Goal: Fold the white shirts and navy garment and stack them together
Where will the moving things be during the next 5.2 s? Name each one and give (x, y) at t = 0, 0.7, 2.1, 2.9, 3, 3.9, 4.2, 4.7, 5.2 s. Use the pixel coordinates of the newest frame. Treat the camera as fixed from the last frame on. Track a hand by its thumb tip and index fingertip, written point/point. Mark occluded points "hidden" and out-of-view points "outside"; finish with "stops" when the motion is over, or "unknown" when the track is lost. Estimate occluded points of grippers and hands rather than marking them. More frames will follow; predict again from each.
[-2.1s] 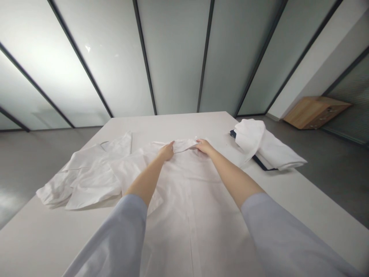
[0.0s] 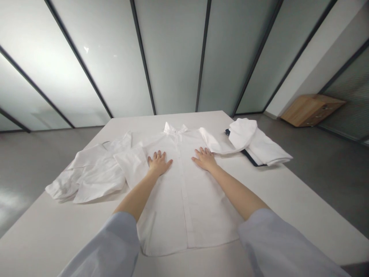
left hand: (170, 160)/(165, 154) (165, 165)/(165, 161) (167, 159)/(165, 153) (147, 171)/(151, 169) (146, 174)/(151, 171) (158, 172)/(158, 166) (169, 174)/(165, 162) (169, 178)/(162, 172) (162, 182)/(162, 170)
right hand: (193, 158)/(195, 151) (202, 157)/(199, 155) (208, 161)/(204, 160) (216, 157)/(214, 156) (215, 157)/(213, 156) (204, 156)/(203, 152) (195, 160)/(199, 152) (200, 155)/(203, 151) (200, 155)/(202, 150)

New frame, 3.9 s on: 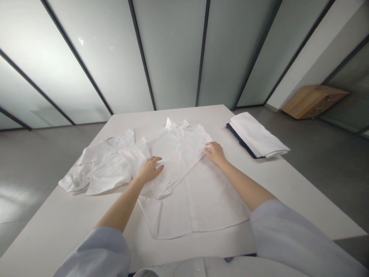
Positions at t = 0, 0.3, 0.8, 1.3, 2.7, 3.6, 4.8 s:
white button-up shirt: (186, 171) (186, 169) (188, 168) (187, 167) (186, 164) stops
left hand: (162, 166)/(162, 160) (172, 167)/(168, 157) (172, 171)/(166, 166) (167, 175)/(166, 164) (151, 159)/(147, 155) (154, 130)/(158, 130) (162, 154)/(163, 151)
right hand: (205, 150)/(205, 146) (197, 154)/(200, 146) (201, 149)/(204, 145) (201, 149)/(203, 144) (197, 152)/(194, 151) unknown

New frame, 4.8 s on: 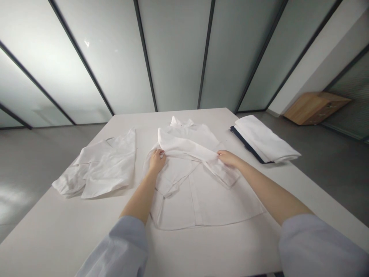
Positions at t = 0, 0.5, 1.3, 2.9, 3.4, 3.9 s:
white button-up shirt: (190, 165) (190, 166) (190, 166) (190, 176) stops
left hand: (163, 156)/(165, 153) (163, 155)/(164, 152) (159, 157)/(157, 152) (161, 137)/(161, 136) (160, 132)/(156, 127) (154, 143)/(154, 142)
right hand: (218, 159)/(216, 160) (220, 157)/(218, 157) (204, 164)/(204, 159) (219, 153)/(216, 157) stops

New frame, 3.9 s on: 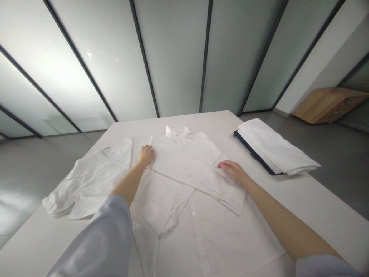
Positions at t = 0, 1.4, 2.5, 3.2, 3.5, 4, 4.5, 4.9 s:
white button-up shirt: (190, 186) (191, 174) (187, 155) (185, 157) (191, 181) (191, 188) (192, 207) (195, 225)
left hand: (151, 151)/(152, 150) (165, 176)/(158, 173) unknown
right hand: (220, 165)/(218, 168) (216, 158)/(218, 153) (203, 162)/(203, 153) (204, 171)/(205, 160) (209, 173)/(212, 166) (203, 173)/(204, 163) (199, 163)/(200, 155) (203, 173)/(205, 166)

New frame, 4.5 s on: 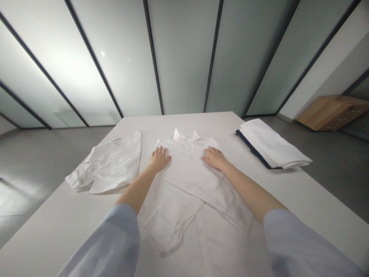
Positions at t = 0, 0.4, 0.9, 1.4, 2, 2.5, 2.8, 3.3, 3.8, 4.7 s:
white button-up shirt: (194, 195) (196, 210) (193, 212) stops
left hand: (170, 157)/(165, 149) (169, 162)/(163, 159) (174, 150)/(173, 144) (174, 147)/(172, 147) (172, 143)/(172, 146) (174, 153)/(173, 145) (178, 157)/(173, 150) (182, 164)/(178, 153) (173, 153)/(170, 149) (181, 159)/(178, 153)
right hand: (203, 157)/(204, 150) (205, 165)/(208, 160) (203, 149)/(200, 146) (202, 145)/(201, 147) (203, 141)/(201, 147) (198, 150)/(200, 143) (196, 154)/(198, 148) (196, 158)/(197, 155) (200, 152)/(198, 154) (194, 158)/(197, 150)

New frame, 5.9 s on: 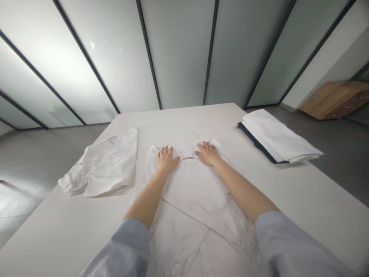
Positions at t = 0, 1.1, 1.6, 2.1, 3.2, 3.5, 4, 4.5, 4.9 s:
white button-up shirt: (193, 211) (189, 175) (185, 156) (188, 151) (189, 149) stops
left hand: (178, 156)/(172, 149) (180, 153)/(177, 150) (185, 163)/(177, 153) (182, 159)/(178, 153) (181, 171)/(178, 170) (182, 172)/(183, 172) (190, 184)/(189, 176) (190, 191)/(191, 173) (191, 185)/(190, 175)
right hand: (196, 152)/(198, 145) (196, 162)/(198, 153) (197, 149)/(198, 141) (201, 160)/(204, 151) (208, 162)/(207, 163) (205, 166)/(201, 169) (203, 173)/(201, 174) (198, 178)/(201, 175) (196, 182)/(200, 175)

